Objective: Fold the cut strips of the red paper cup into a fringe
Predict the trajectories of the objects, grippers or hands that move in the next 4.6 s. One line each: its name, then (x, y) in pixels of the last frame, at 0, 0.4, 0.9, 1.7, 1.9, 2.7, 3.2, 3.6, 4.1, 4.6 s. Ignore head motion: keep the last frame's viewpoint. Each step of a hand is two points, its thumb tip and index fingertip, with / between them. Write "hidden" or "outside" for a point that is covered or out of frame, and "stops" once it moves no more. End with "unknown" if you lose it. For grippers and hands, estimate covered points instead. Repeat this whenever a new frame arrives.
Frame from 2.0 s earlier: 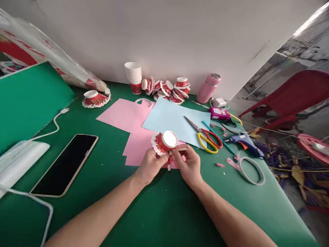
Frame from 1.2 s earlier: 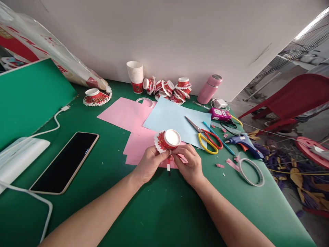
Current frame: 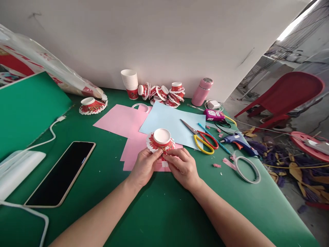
red paper cup with cut fringe strips: (161, 141) (163, 141) (168, 146) (167, 146) (163, 144) (164, 145) (166, 147) (164, 147) (156, 143) (158, 145)
left hand: (164, 148)/(166, 145) (166, 147)/(167, 146) (169, 153)/(172, 151) (171, 155)/(173, 151) (170, 152)/(170, 149) (169, 153)/(170, 149) (172, 156)/(173, 151) (170, 155)/(171, 149) (164, 148)/(164, 142) (166, 151)/(165, 148)
right hand: (170, 158)/(162, 157) (172, 152)/(171, 156) (172, 152)/(173, 158) (173, 152)/(173, 159) (171, 154)/(169, 153) (170, 155)/(171, 157) (171, 155)/(173, 159) (171, 155)/(171, 157) (165, 164)/(160, 161) (167, 160)/(163, 161)

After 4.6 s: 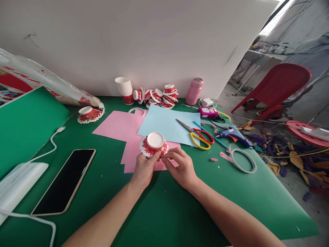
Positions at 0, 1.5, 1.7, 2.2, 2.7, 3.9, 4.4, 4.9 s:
red paper cup with cut fringe strips: (154, 145) (160, 148) (159, 147) (162, 147) (165, 145) stops
left hand: (163, 150)/(161, 147) (169, 155)/(166, 146) (168, 153)/(166, 147) (167, 154)/(168, 149) (170, 156)/(173, 152) stops
right hand: (164, 158)/(161, 159) (168, 152)/(170, 156) (168, 150)/(170, 155) (167, 152)/(170, 159) (170, 150)/(172, 158) (170, 150)/(172, 157) (170, 150)/(172, 158) (169, 152)/(169, 160)

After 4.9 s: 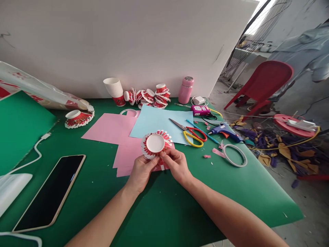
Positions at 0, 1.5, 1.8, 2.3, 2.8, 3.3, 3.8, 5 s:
red paper cup with cut fringe strips: (156, 145) (147, 144) (151, 146) (154, 150) (148, 145) (147, 143) (147, 144) (150, 144)
left hand: (161, 155)/(163, 152) (152, 149)/(154, 143) (156, 152)/(158, 146) (161, 158)/(162, 151) (154, 150)/(155, 148) (153, 149)/(154, 145) (154, 150)/(154, 146) (156, 151)/(157, 146)
right hand: (161, 153)/(162, 160) (162, 156)/(155, 154) (163, 153)/(160, 154) (165, 150)/(165, 151) (160, 157)/(155, 158) (158, 160)/(152, 159) (156, 160)/(154, 158) (159, 156)/(157, 156)

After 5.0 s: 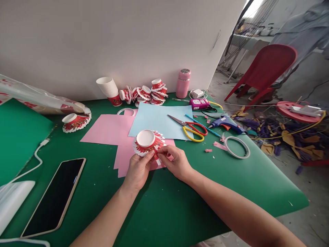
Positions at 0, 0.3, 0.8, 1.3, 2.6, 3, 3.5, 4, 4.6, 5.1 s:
red paper cup with cut fringe strips: (148, 143) (149, 143) (153, 144) (152, 145) (139, 141) (140, 143) (141, 144) (141, 144) (142, 143) (148, 141)
left hand: (155, 149)/(156, 145) (155, 149)/(154, 143) (158, 153)/(159, 148) (159, 154)/(160, 151) (146, 148)/(146, 143) (148, 149)/(147, 143) (148, 149)/(148, 141) (150, 149)/(149, 141) (149, 148)/(149, 142) (149, 146)/(154, 148)
right hand: (159, 155)/(157, 154) (158, 155)/(156, 156) (160, 147)/(162, 155) (158, 150)/(162, 157) (149, 153)/(147, 153) (150, 149)/(150, 152) (151, 149)/(151, 152) (151, 148)/(154, 153) (155, 142)/(157, 150) (153, 143)/(157, 151)

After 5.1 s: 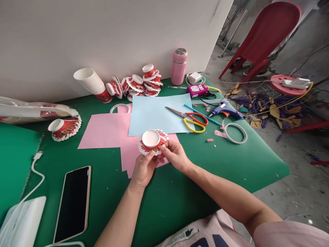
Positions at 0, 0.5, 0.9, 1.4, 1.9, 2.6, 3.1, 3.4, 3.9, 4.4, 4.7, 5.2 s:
red paper cup with cut fringe strips: (153, 143) (153, 142) (155, 140) (155, 140) (154, 142) (145, 143) (144, 142) (147, 144) (152, 146) (152, 146) (150, 145) (148, 144)
left hand: (155, 149)/(159, 149) (161, 153)/(161, 146) (160, 152)/(160, 148) (158, 152)/(158, 150) (161, 152)/(161, 148) (151, 149)/(150, 147) (149, 149)/(150, 144) (153, 150)/(153, 146) (159, 155)/(161, 147) (161, 153)/(162, 147) (158, 153)/(158, 149) (152, 151)/(154, 146)
right hand: (159, 145)/(163, 151) (159, 146)/(164, 152) (160, 144)/(165, 150) (160, 145)/(166, 151) (159, 148)/(164, 154) (163, 148)/(162, 147) (162, 151)/(158, 149) (162, 153)/(158, 154) (164, 145)/(165, 146) (164, 145)/(165, 147) (161, 149)/(160, 153) (163, 156)/(155, 159)

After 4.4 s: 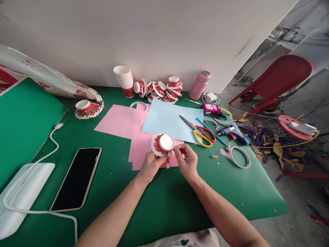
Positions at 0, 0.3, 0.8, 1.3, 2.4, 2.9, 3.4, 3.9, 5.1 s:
red paper cup with cut fringe strips: (164, 145) (163, 144) (161, 142) (159, 141) (169, 139) (169, 139) (170, 138) (169, 140) (175, 135)
left hand: (172, 154)/(173, 149) (170, 153)/(169, 150) (165, 150)/(167, 146) (164, 149)/(164, 146) (178, 147)/(176, 143) (176, 147)/(175, 141) (176, 147)/(177, 141) (175, 147)/(174, 140) (173, 145)/(171, 149)
right hand: (175, 148)/(175, 150) (173, 151)/(171, 153) (171, 157)/(164, 158) (180, 149)/(175, 147) (175, 144)/(175, 148) (175, 143)/(176, 146) (177, 143)/(176, 147) (176, 145)/(176, 149) (180, 141)/(180, 145)

